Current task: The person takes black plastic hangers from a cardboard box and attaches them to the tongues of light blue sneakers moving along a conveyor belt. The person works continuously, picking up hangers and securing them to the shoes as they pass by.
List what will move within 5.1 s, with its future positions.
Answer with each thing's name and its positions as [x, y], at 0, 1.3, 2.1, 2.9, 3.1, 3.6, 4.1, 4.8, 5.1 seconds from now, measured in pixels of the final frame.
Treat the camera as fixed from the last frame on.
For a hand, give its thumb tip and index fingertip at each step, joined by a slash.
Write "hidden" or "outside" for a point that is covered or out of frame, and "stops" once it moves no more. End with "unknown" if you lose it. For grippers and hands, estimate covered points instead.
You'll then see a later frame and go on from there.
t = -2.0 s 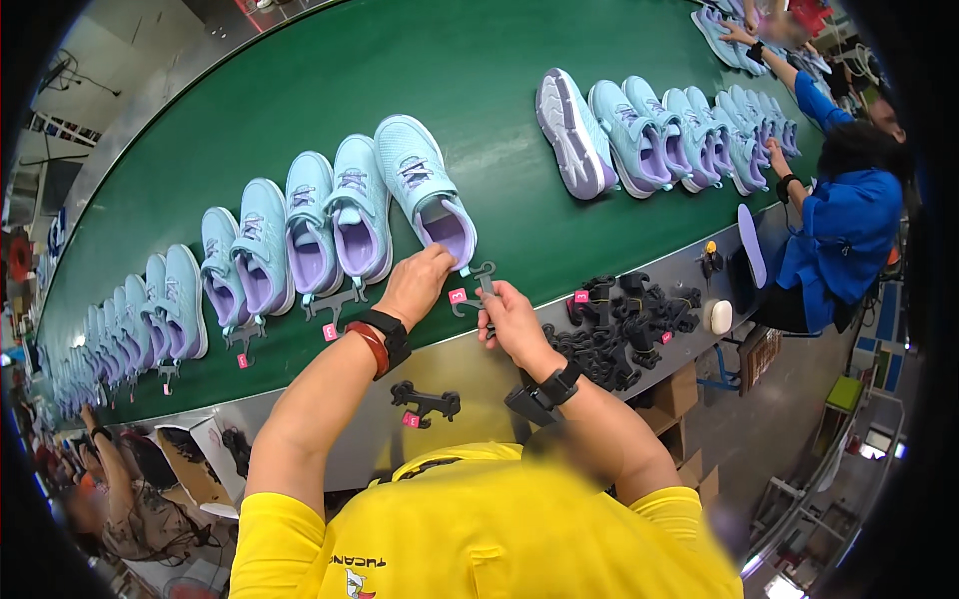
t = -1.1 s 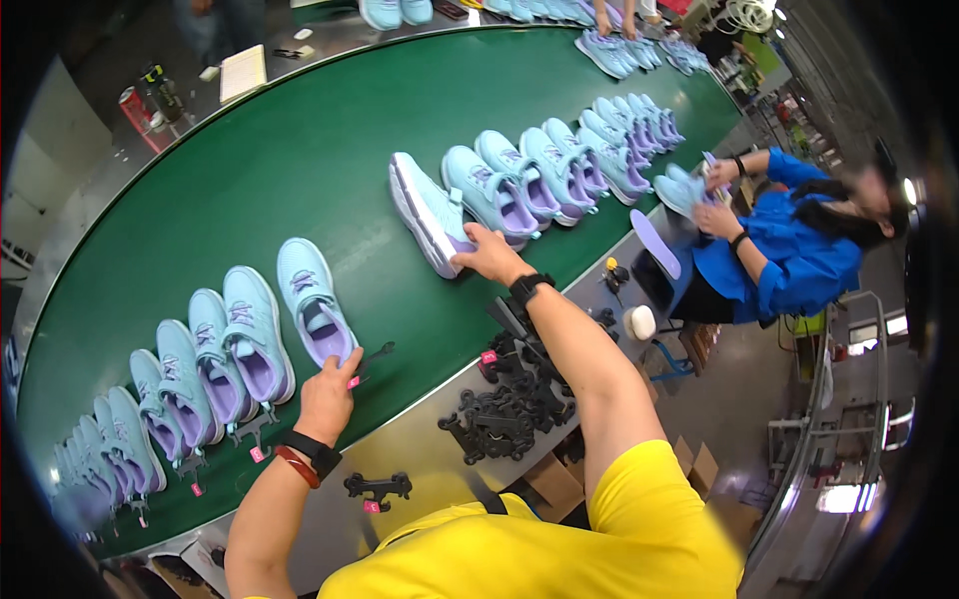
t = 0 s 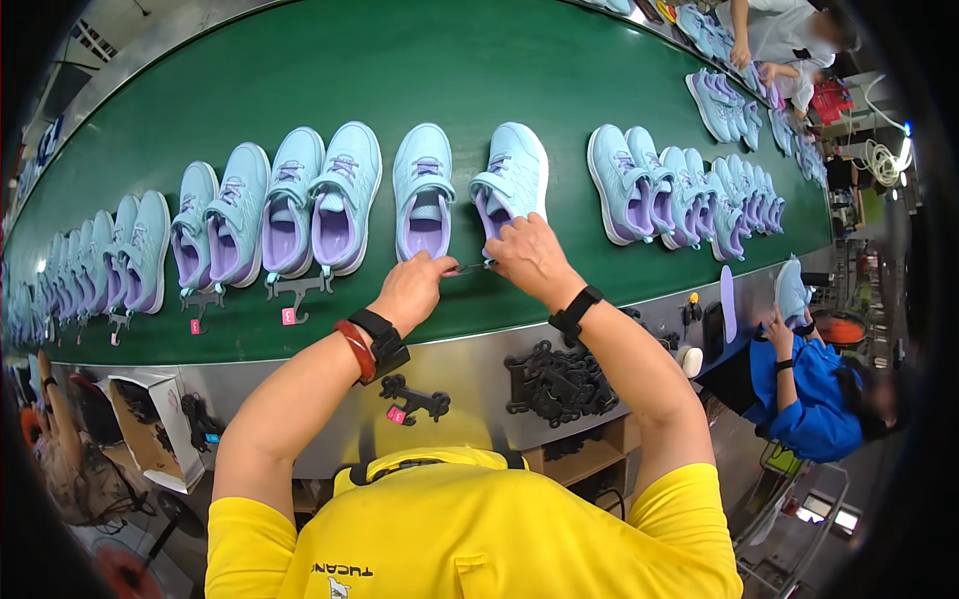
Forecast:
light blue sneaker: [424, 195] [397, 185] stops
light blue sneaker: [511, 183] [457, 189] stops
light blue sneaker: [617, 183] [617, 183] [503, 167] [496, 195] stops
light blue sneaker: [649, 180] [649, 180] [556, 170] [547, 197] [547, 197] [547, 197] [547, 197] [552, 196] [557, 193]
light blue sneaker: [677, 195] [604, 184] [594, 187] stops
light blue sneaker: [698, 192] [640, 179] [633, 186] stops
black plastic hanger with pink tag: [462, 270] [441, 273] [425, 274] stops
black plastic hanger with pink tag: hidden hidden hidden [453, 383] [480, 347] [527, 294] [513, 305] [536, 271] [538, 270]
left hand: [434, 275]/[451, 265] [405, 275]/[415, 268] [369, 284]/[408, 253] [478, 262]/[490, 251] [478, 264]/[485, 258] [480, 265]/[485, 259] [483, 263]/[490, 258] [493, 274]/[508, 261] [495, 277]/[512, 267]
right hand: [495, 264]/[501, 252] [606, 235]/[622, 215] [505, 237]/[512, 222] [452, 399]/[455, 384] [477, 362]/[478, 352] [510, 309]/[503, 306] [495, 307]/[500, 326] [552, 267]/[559, 254] [548, 265]/[553, 258]

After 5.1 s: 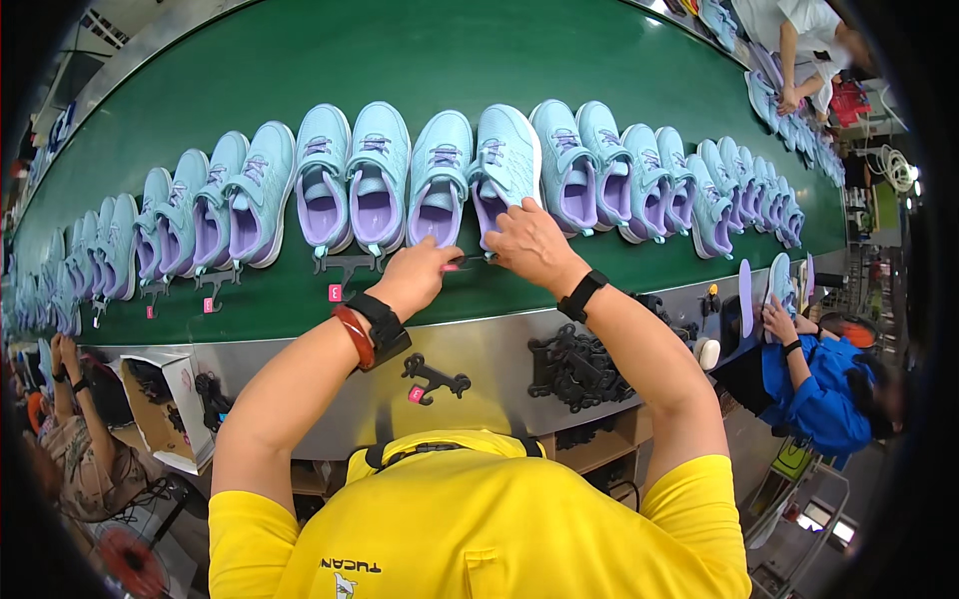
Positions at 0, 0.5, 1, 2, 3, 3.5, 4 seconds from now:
light blue sneaker: [563, 165] [563, 165] [548, 164] [535, 163] [536, 164] [539, 159] [531, 162]
light blue sneaker: [604, 162] [604, 162] [604, 162] [597, 162] [600, 159] [580, 162] [580, 162]
black plastic hanger with pink tag: [465, 261] [445, 269] stops
black plastic hanger with pink tag: hidden [441, 374] [466, 343] [559, 248] [570, 230] [565, 240] [565, 240]
black plastic hanger with pink tag: hidden hidden [560, 344] [560, 344] [560, 344] [560, 344] [609, 323]
left hand: [434, 267]/[456, 255] [448, 244]/[480, 226] [550, 227]/[556, 217] [537, 244]/[555, 234] [541, 240]/[558, 230] [537, 200]/[562, 191] [615, 230]/[630, 222]
right hand: [498, 254]/[502, 245] [464, 362]/[464, 347] [479, 358]/[483, 348] [612, 222]/[608, 212] [595, 221]/[592, 216] [515, 353]/[518, 340] [554, 348]/[555, 336]

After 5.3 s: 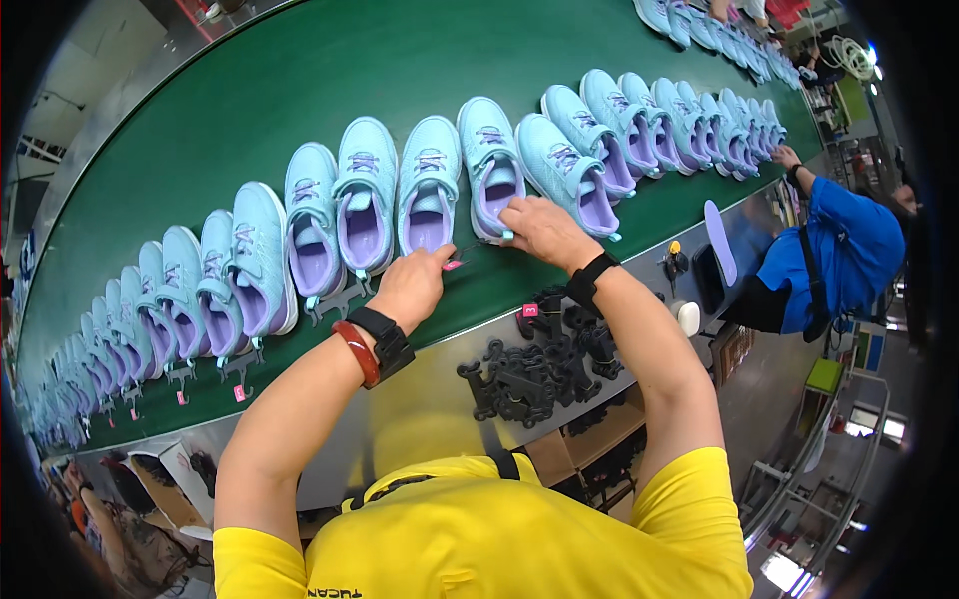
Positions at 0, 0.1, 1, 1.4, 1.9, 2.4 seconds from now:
bundle of black plastic hangers: [541, 316] [541, 316] [541, 316] [556, 280] [432, 330] [384, 345]
left hand: [431, 270]/[449, 248] [432, 271]/[451, 249] [399, 307]/[436, 259] [428, 374]/[449, 350] [461, 390]/[466, 361] [373, 404]/[404, 407]
right hand: [507, 240]/[510, 221] [503, 240]/[509, 220] [578, 299]/[585, 272] [569, 308]/[575, 257] [485, 377]/[480, 330] [389, 416]/[383, 393]

